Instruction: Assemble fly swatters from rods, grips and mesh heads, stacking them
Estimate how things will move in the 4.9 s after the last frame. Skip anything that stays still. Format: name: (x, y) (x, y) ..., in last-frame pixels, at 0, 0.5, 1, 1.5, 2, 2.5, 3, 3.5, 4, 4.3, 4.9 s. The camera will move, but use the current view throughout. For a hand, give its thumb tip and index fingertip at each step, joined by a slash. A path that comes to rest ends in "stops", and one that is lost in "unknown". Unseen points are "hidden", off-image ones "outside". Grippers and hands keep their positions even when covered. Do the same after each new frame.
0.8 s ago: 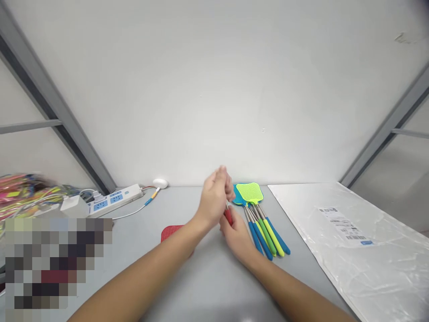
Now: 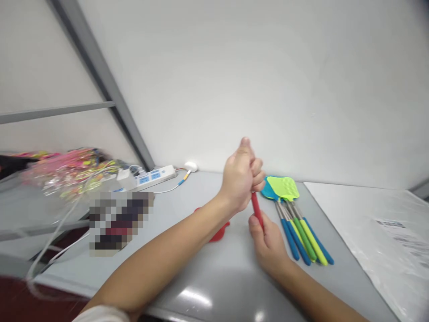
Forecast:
metal rod with red grip: (255, 199) (222, 195) (225, 191) (230, 198) (225, 188) (202, 190) (202, 206) (208, 213) (208, 208) (206, 210) (214, 210)
red mesh swatter head: (213, 227) (213, 227) (213, 227) (213, 227) (213, 227) (213, 227) (220, 226) (231, 222) (228, 225) (230, 227) (247, 211)
left hand: (251, 134)/(248, 165) (236, 160)/(231, 177) (238, 167)/(233, 183) (242, 178)/(234, 193) (230, 176)/(228, 187) (212, 187)/(206, 196) (218, 203)/(215, 207) (222, 210)/(219, 216) (221, 208)/(229, 207) (221, 212)/(217, 212) (231, 194)/(228, 202)
right hand: (251, 219)/(253, 232) (241, 223)/(243, 206) (239, 230)/(235, 214) (235, 229)/(230, 215) (227, 235)/(226, 225) (240, 217)/(238, 222) (219, 260)/(220, 228) (226, 247)/(229, 218) (235, 235)/(228, 232) (240, 227)/(236, 215) (252, 202)/(242, 200)

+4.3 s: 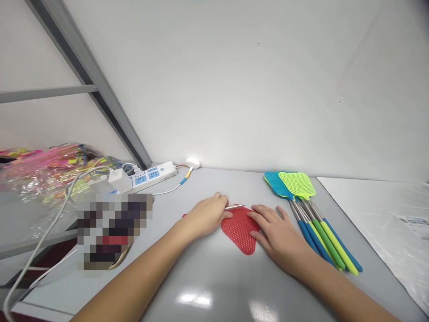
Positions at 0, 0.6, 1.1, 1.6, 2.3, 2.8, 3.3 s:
metal rod with red grip: (213, 211) (225, 213) (224, 231) (226, 230) (226, 231) (227, 226) (236, 244)
red mesh swatter head: (241, 229) (262, 213) (282, 204) (283, 208) (280, 213) (281, 209) (280, 196)
left hand: (231, 213)/(225, 212) (245, 195)/(240, 203) (249, 214)/(255, 233) (252, 223)/(259, 242) (255, 228)/(245, 243) (252, 223)/(242, 229) (259, 228)/(258, 234)
right hand: (254, 230)/(247, 215) (271, 203)/(255, 200) (286, 194)/(281, 189) (285, 197)/(278, 193) (280, 205)/(273, 200) (281, 204)/(275, 199) (268, 210)/(269, 221)

